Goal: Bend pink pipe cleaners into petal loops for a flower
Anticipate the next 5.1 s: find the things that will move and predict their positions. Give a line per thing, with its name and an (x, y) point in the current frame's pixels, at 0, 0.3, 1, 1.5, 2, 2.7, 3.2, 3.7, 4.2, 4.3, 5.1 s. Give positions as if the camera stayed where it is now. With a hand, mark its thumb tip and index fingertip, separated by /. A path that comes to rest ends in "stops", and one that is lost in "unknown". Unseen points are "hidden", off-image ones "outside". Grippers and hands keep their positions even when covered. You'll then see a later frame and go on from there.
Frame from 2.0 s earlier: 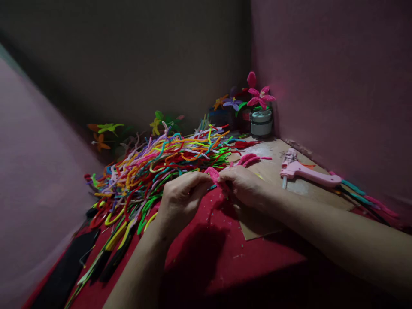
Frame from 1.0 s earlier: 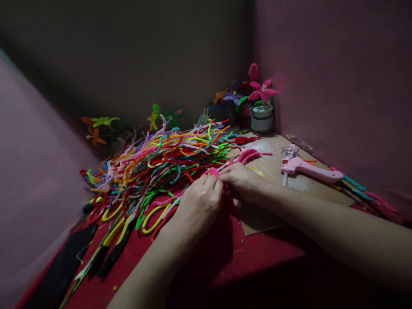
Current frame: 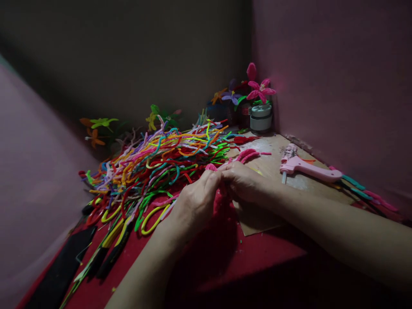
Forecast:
pink pipe cleaner: (212, 169) (215, 166) (218, 167) (216, 167) (214, 166) (205, 165) (203, 167) (206, 170) stops
left hand: (213, 189)/(225, 180) (209, 177)/(206, 168) (219, 190)/(217, 195) (218, 177)/(216, 181) (213, 173)/(214, 178) (209, 174)/(205, 176) (209, 180)/(205, 177) (213, 180)/(208, 179) (212, 182)/(207, 179) (212, 182)/(208, 179) (212, 173)/(205, 173)
right hand: (216, 183)/(221, 184) (216, 171)/(218, 172) (218, 166)/(221, 165) (214, 170)/(218, 171) (214, 166)/(216, 172) (213, 164)/(214, 165) (207, 171)/(210, 174) (216, 175)/(214, 177) (216, 178)/(218, 186) (217, 179)/(218, 185) (209, 173)/(212, 180)

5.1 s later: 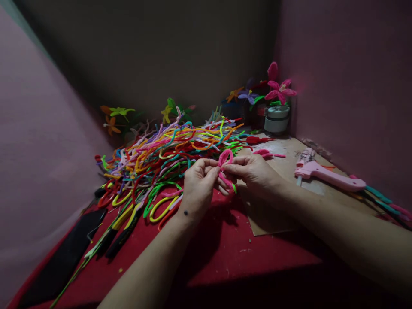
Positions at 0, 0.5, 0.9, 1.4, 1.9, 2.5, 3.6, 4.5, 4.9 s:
pink pipe cleaner: (224, 166) (227, 165) (228, 164) (227, 159) (227, 159) (223, 159) (219, 166) (221, 177) (220, 176)
left hand: (227, 167)/(219, 166) (227, 168)/(222, 165) (228, 167)/(223, 164) (230, 170)/(227, 165) (226, 165)/(223, 166) (223, 172)/(221, 174) (220, 164)/(218, 172) (222, 169)/(216, 174) (219, 167)/(214, 173)
right hand: (224, 167)/(225, 174) (225, 166)/(230, 176) (226, 165)/(230, 174) (226, 164)/(234, 174) (228, 163)/(229, 168) (223, 171)/(227, 171) (220, 174)/(223, 182) (220, 186)/(233, 190) (219, 185)/(231, 189)

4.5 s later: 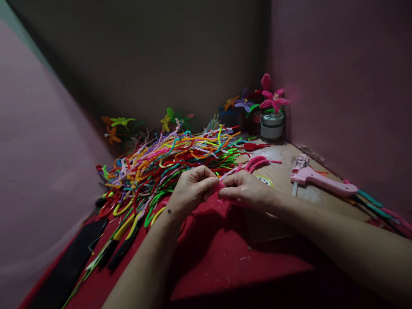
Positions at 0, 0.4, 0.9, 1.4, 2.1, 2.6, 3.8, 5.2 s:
pink pipe cleaner: (220, 185) (219, 184) (218, 186) (220, 194) (219, 181) (225, 177) stops
left hand: (220, 178)/(215, 183) (218, 176)/(213, 182) (218, 184)/(216, 190) (220, 188)/(218, 193) (212, 168)/(211, 177) (227, 184)/(224, 186) (226, 175)/(225, 180) (229, 179)/(225, 189)
right hand: (220, 195)/(232, 198) (218, 193)/(230, 197) (218, 197)/(227, 202) (219, 198)/(223, 203) (217, 188)/(230, 194) (222, 180)/(227, 186) (225, 173)/(227, 175) (228, 172)/(234, 179)

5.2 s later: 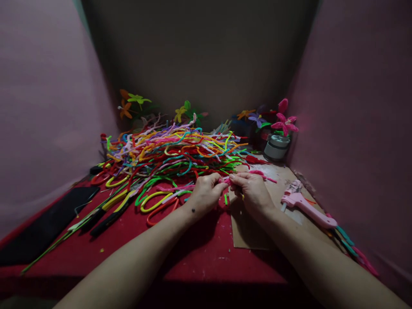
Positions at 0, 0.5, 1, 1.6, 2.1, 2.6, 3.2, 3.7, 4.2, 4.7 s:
right hand: (228, 176)/(232, 185) (230, 172)/(230, 181) (228, 174)/(229, 177) (224, 181)/(224, 183) (226, 185)/(225, 190) (224, 185)/(223, 188) (226, 182)/(225, 184) (225, 182)/(226, 183) (229, 174)/(231, 182) (231, 173)/(231, 178)

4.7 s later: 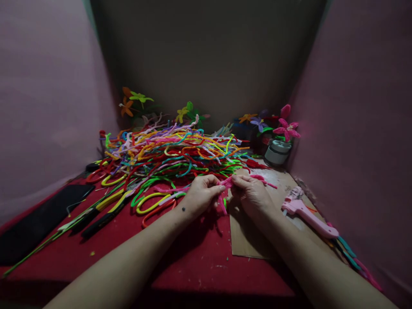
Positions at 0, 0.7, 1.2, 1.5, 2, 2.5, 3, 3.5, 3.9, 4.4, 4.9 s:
pink pipe cleaner: (226, 185) (223, 187) (226, 179) (227, 181) (230, 179) stops
right hand: (232, 177)/(232, 181) (227, 181)/(225, 188) (225, 181)/(225, 188) (224, 185)/(225, 188) (226, 184)/(228, 188) (227, 183)/(224, 184) (226, 184)/(223, 186) (227, 180)/(227, 183) (227, 180)/(227, 182) (227, 182)/(230, 187) (228, 181)/(228, 183)

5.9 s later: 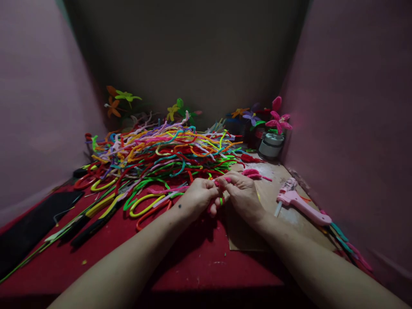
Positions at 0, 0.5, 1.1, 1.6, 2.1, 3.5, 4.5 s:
pink pipe cleaner: (220, 182) (217, 181) (252, 164) (255, 171) (252, 173) stops
pink pipe cleaner: hidden hidden hidden hidden hidden (231, 167) (246, 184)
left hand: (225, 190)/(221, 200) (218, 185)/(214, 194) (243, 163)/(241, 166) (245, 170)/(246, 172) (208, 164)/(207, 164) (206, 188)/(207, 190) (232, 205)/(229, 213)
right hand: (221, 178)/(219, 187) (221, 187)/(212, 187) (173, 277)/(188, 257) (188, 247)/(190, 242) (187, 253)/(197, 251) (236, 158)/(232, 163) (276, 142)/(279, 140)

